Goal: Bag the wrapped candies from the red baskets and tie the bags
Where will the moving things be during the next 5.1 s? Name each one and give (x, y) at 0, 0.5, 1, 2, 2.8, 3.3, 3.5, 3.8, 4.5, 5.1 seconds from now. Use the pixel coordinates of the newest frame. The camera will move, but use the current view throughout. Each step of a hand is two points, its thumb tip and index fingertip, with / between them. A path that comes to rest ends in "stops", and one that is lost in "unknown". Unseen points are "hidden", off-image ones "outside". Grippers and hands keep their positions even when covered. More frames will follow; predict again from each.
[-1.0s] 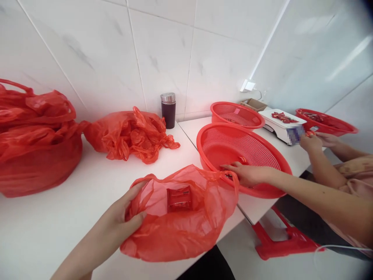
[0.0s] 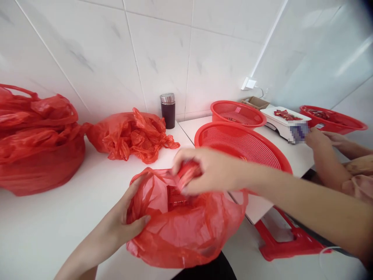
red plastic bag: (182, 220) (170, 207) (171, 204) (163, 211) (173, 204) stops
red mesh basket: (244, 155) (244, 155) (244, 155) (244, 155) (244, 155) (244, 155) (242, 157) (235, 154) (215, 145) (215, 145)
handful of red wrapped candies: (188, 174) (169, 209) stops
dark red candy with white print: (242, 183) (242, 183) (219, 186) (167, 192) (168, 188) stops
small red candy with yellow lettering: hidden hidden hidden (158, 192) (151, 189) (153, 189) (154, 187) (154, 184) (152, 178) (152, 177)
small red candy with yellow lettering: hidden hidden hidden hidden hidden hidden hidden hidden (258, 175) (245, 170)
left hand: (149, 210)/(146, 173) (143, 205)/(145, 175) (148, 199)/(150, 174) (140, 202)/(142, 176) (144, 194)/(148, 197) (146, 193)/(147, 197) (147, 191)/(148, 195) (148, 192)/(150, 192) (147, 187)/(147, 184) (148, 187)/(147, 185)
right hand: (187, 189)/(180, 175) (222, 165)/(217, 157) unknown

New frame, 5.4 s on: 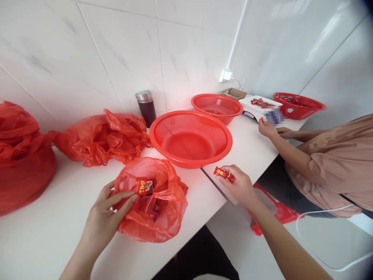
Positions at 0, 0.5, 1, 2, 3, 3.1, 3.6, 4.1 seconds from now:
small red candy with yellow lettering: (142, 187) (144, 187) (145, 187) (145, 188) (149, 192) (148, 192) (144, 195) (141, 195)
small red candy with yellow lettering: (224, 174) (183, 168) (201, 152) (264, 147) (232, 168) stops
left hand: (136, 196)/(137, 192) (138, 197)/(141, 192) (139, 198)/(141, 193) (138, 199)/(140, 194) (144, 191)/(143, 195) (146, 190)/(144, 194) (145, 195)/(141, 193) (146, 195)/(141, 194)
right hand: (219, 175)/(220, 170) (178, 173)/(182, 163) (199, 137)/(197, 141) (260, 134)/(257, 140) (230, 168)/(235, 160) stops

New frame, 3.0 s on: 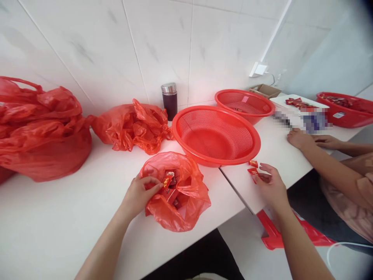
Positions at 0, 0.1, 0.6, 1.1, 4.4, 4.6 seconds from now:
red plastic bag: (175, 191) (175, 191) (175, 191) (175, 191) (144, 209) (142, 207)
left hand: (163, 181)/(161, 184) (165, 180)/(162, 183) (164, 185)/(160, 182) (164, 185)/(159, 183) (86, 212)/(93, 207) (56, 208)/(62, 206)
right hand: (253, 173)/(259, 165) (253, 173)/(259, 165) (252, 174)/(259, 165) (251, 174)/(259, 165) (154, 187)/(156, 182) (200, 163)/(188, 160)

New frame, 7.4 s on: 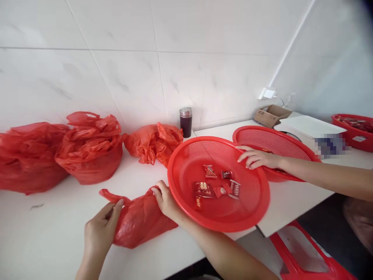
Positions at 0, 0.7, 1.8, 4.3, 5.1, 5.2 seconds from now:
red plastic bag: (142, 220) (120, 229) (110, 256) hidden hidden hidden
red plastic bag: hidden hidden hidden hidden (147, 138) (134, 140)
left hand: (123, 202)/(122, 209) (94, 216)/(98, 222) (53, 213)/(66, 230) unknown
right hand: (156, 190)/(156, 192) (143, 205)/(138, 211) (137, 240)/(122, 223) (150, 221)/(142, 216) unknown

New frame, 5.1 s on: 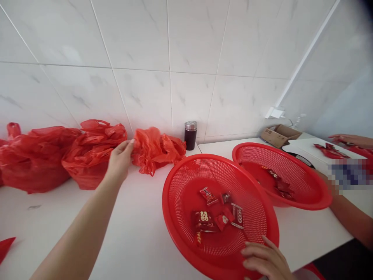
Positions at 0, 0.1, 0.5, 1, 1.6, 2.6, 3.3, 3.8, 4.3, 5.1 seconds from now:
red plastic bag: (149, 149) (136, 151) (117, 207) (140, 254) (182, 258) (184, 269) (167, 268) (179, 254) (188, 261) (186, 252)
red mesh basket: (214, 210) (214, 210) (190, 175) stops
bunch of red and white candy packets: (212, 220) (212, 220) (212, 220) (212, 220) (212, 220) (212, 220) (212, 220) (212, 220) (184, 187) (180, 184)
left hand: (137, 142)/(142, 146) (120, 148)/(127, 151) (110, 221)/(112, 210) (147, 266)/(141, 271) (152, 277)/(134, 235) outside/(154, 259) (125, 255)/(114, 255) (139, 275)/(153, 236) (156, 268)/(163, 234) (156, 257)/(159, 223)

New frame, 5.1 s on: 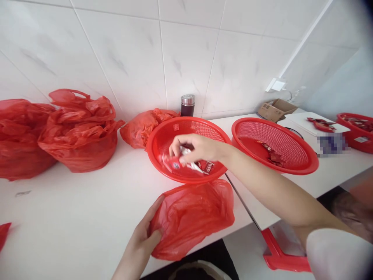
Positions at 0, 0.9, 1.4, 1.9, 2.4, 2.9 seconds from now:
red plastic bag: (191, 218) (187, 221) (187, 221) (187, 223) (184, 225) (183, 224)
bunch of red and white candy packets: (184, 159) (194, 212) stops
handful of dark red wrapped candies: (206, 166) (200, 166) (202, 160) (189, 187) (186, 212) (186, 212)
small red and gold candy: (172, 168) (172, 168) (172, 168) (172, 168) (172, 168) (177, 155)
left hand: (164, 225)/(163, 197) (153, 229)/(141, 201) unknown
right hand: (178, 163)/(173, 159) (206, 171)/(195, 163) (207, 166)/(200, 159) (189, 199)/(185, 187) (175, 190)/(175, 190) (179, 160)/(178, 163)

